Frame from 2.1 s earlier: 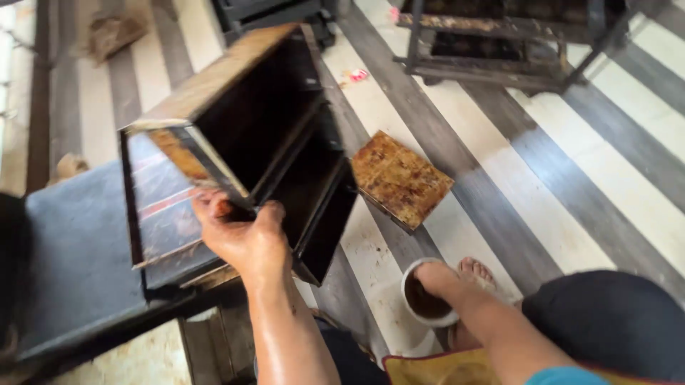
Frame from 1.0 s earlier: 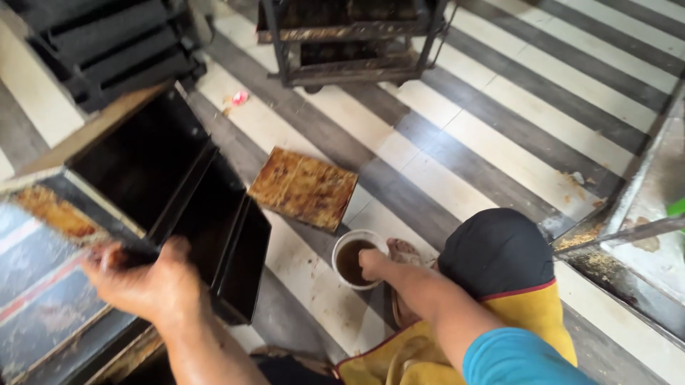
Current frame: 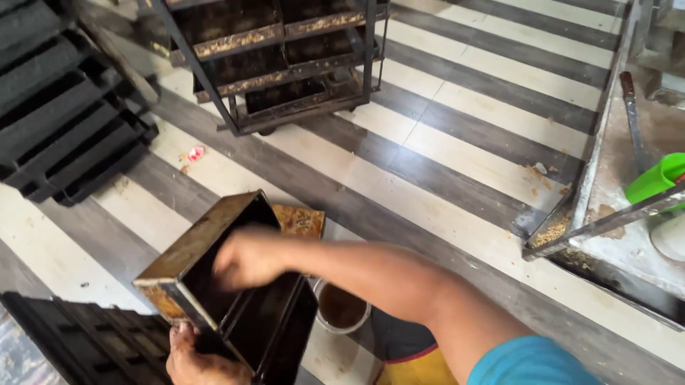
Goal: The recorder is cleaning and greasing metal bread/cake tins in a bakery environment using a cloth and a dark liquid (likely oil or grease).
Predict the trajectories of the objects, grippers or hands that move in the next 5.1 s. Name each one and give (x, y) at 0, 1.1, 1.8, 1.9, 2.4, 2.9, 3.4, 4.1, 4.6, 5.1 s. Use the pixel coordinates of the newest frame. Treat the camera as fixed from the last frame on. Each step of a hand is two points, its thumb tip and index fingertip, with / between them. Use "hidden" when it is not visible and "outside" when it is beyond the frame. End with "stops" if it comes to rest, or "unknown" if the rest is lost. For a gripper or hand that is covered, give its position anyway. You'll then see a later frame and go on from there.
rusty three-compartment loaf tin: (244, 305) hidden (270, 309) (255, 299) (277, 308) (261, 305) (270, 301) (232, 299) (232, 290) (234, 301)
greasy brown cloth: hidden hidden hidden (237, 237) (228, 245) (223, 242) hidden hidden hidden hidden
right hand: (236, 283)/(232, 278) (236, 282)/(236, 272) (246, 277)/(238, 269) (251, 269)/(240, 259) (221, 268)/(216, 261) (227, 263)/(226, 255) (262, 252)/(268, 244) (257, 346)/(260, 340) (263, 332)/(257, 329) (266, 309)/(264, 299)

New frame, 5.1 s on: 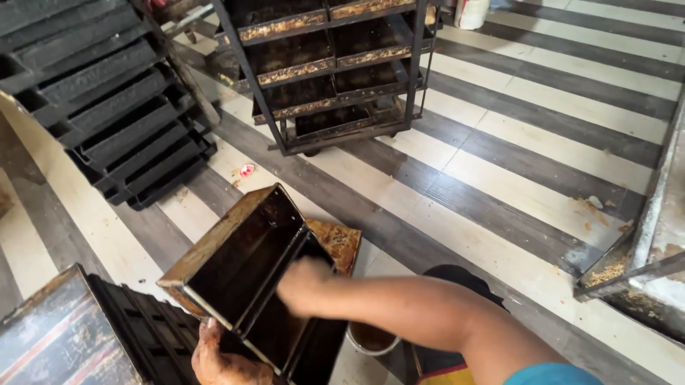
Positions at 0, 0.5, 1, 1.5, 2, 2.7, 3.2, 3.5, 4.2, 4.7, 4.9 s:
rusty three-compartment loaf tin: (270, 294) (264, 294) (281, 290) (264, 301) (235, 307) (194, 276) (185, 280) (186, 278) (199, 275) (195, 286) (193, 289)
greasy brown cloth: hidden hidden hidden hidden (285, 268) (276, 286) (270, 300) (266, 309) (266, 336) (265, 359) (272, 328)
left hand: (214, 326)/(216, 319) (187, 334)/(198, 322) (209, 324)/(217, 321) (201, 303)/(220, 292) (190, 299)/(222, 290) (214, 315)/(159, 301) (209, 315)/(155, 305) (203, 316)/(150, 303) (215, 310)/(169, 295) (203, 313)/(168, 295) (209, 310)/(167, 298)
right hand: (297, 307)/(296, 297) (285, 309)/(271, 297) (294, 337)/(280, 326) (288, 344)/(289, 342) (307, 279)/(309, 275) (284, 338)/(285, 340) (284, 326)/(285, 314) (288, 323)/(270, 320) (277, 352)/(269, 342) (277, 355)/(277, 354) (277, 267)/(281, 275)

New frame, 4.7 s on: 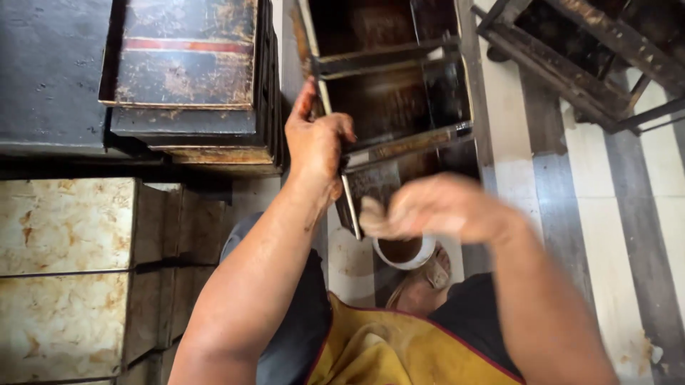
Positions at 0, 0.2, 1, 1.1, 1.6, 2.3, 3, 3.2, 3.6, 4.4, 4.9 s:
rusty three-compartment loaf tin: (391, 98) (389, 100) (392, 96) (401, 105) (373, 152) stops
rusty tin lid with red stripes inside: (184, 30) (184, 30) (184, 30) (184, 30) (184, 30) (276, 118) (384, 85) (400, 87) (424, 146) (403, 137) (410, 142)
greasy brown cloth: (375, 217) (370, 188) (590, 75) (577, 80) (576, 127) (494, 205) (580, 133) (601, 115) (646, 77) hidden hidden
left hand: (351, 125)/(329, 75) (359, 128)/(331, 78) (368, 109)/(344, 81) (378, 114)/(356, 94) (302, 117)/(289, 135) (269, 222)/(254, 203) (377, 127)/(374, 144) (430, 145)/(421, 120) (438, 196)/(452, 175) (390, 164)/(366, 167) (413, 132)/(374, 110)
right hand: (391, 225)/(385, 222) (426, 145)/(417, 155) (551, 111)/(557, 93) (577, 87)/(573, 99) (590, 95)/(604, 100) (536, 188)/(519, 164) (447, 174)/(440, 165) (604, 120)/(611, 97) outside/(680, 61) (456, 155)/(460, 145) (486, 142)/(483, 126)

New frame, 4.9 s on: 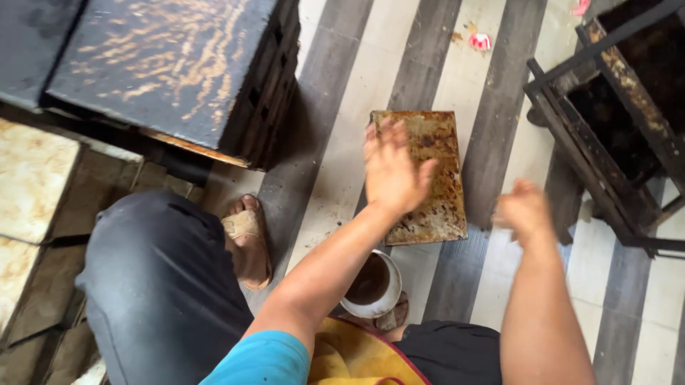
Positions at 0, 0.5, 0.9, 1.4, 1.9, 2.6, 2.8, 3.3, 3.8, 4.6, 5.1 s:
rusty tin lid with red stripes inside: (422, 176) (422, 162) (449, 173) stops
greasy brown cloth: hidden (601, 233) (472, 216) (284, 97) (206, 13) (145, 45) (272, 48) (400, 219) (385, 241) (385, 252) (386, 257)
black tin lid with rust stripes inside: (161, 59) (161, 59) (161, 59) outside outside (237, 1) (191, 4) outside stops
black three-compartment loaf tin: (255, 83) (255, 83) (255, 83) (255, 83) (255, 83) (255, 83) (264, 25) (344, 43) (332, 82) (322, 91) (349, 101)
left hand: (429, 169)/(396, 130) (430, 164)/(419, 138) (369, 145)/(391, 116) (189, 81)/(166, 24) (170, 58)/outside (114, 51)/outside (57, 40)/outside (155, 19)/outside (285, 84)/(277, 39) (314, 92)/(291, 63) (341, 101)/(317, 67)
right hand: (503, 204)/(507, 186) (624, 203)/(630, 191) (470, 180)/(467, 164) (275, 53)/(278, 38) outside outside outside (410, 165)/(421, 66) (387, 240)/(384, 227) (366, 270)/(369, 272) (380, 246)/(377, 252)

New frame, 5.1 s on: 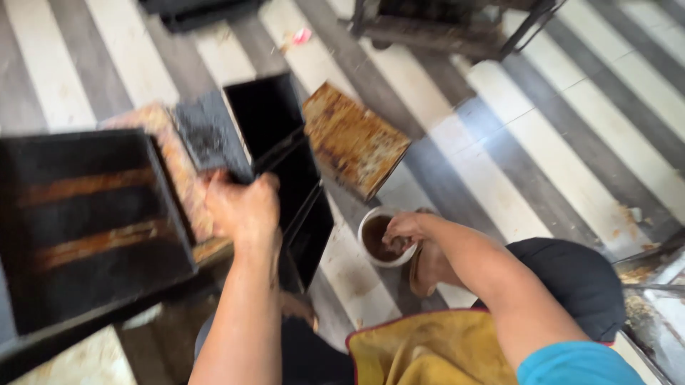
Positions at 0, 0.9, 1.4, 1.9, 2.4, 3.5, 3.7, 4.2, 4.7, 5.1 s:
greasy brown cloth: (398, 242) hidden hidden hidden hidden hidden (343, 106) (340, 148) hidden hidden
black three-compartment loaf tin: (273, 176) (324, 183) (328, 182) (341, 185) (335, 177) (346, 187) (339, 185) (316, 178) (306, 154) (312, 153)
left hand: (269, 179)/(238, 175) (273, 179)/(278, 178) (268, 174)/(274, 171) (289, 173)/(290, 174) (300, 167)/(298, 174) (292, 141)/(306, 160) (284, 145)/(297, 167) (241, 147)/(262, 150) (233, 161)/(245, 175) (254, 159)/(257, 172)
right hand: (387, 239)/(390, 244) (309, 179)/(307, 165) (316, 163)/(310, 143) (322, 136)/(305, 125) (335, 130)/(323, 113) (344, 98)/(338, 107) (341, 116)/(338, 112) (335, 154)/(348, 159) (313, 200)/(308, 194) (322, 167)/(329, 162)

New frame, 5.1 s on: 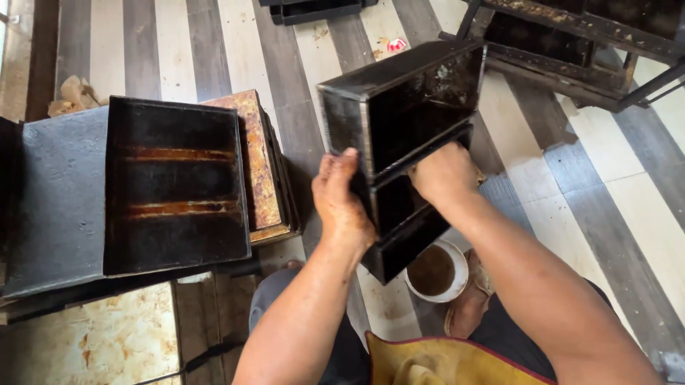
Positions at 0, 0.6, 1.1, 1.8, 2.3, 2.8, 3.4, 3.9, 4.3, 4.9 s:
greasy brown cloth: hidden hidden hidden hidden (431, 158) hidden hidden (421, 235) (412, 184) hidden
black three-compartment loaf tin: (407, 163) (399, 161) (412, 164) (402, 172) (391, 182) (323, 118) (331, 136) (399, 140) (370, 130) (388, 139)
left hand: (347, 155)/(346, 167) (335, 148)/(342, 154) (344, 134)/(357, 138) (331, 131)/(359, 139) (343, 143)/(344, 172) (268, 180)/(251, 151) (289, 197)/(254, 139) (360, 199)/(329, 138) (355, 179)/(313, 137) (364, 186)/(327, 133)
right hand: (401, 173)/(409, 170) (405, 191)/(399, 185) (383, 197)/(378, 187) (424, 151)/(420, 156) (434, 179)/(426, 167) (437, 267)/(437, 263) (427, 282)/(433, 279) (428, 238)/(431, 233) (419, 213)/(413, 211) (410, 203)/(403, 193)

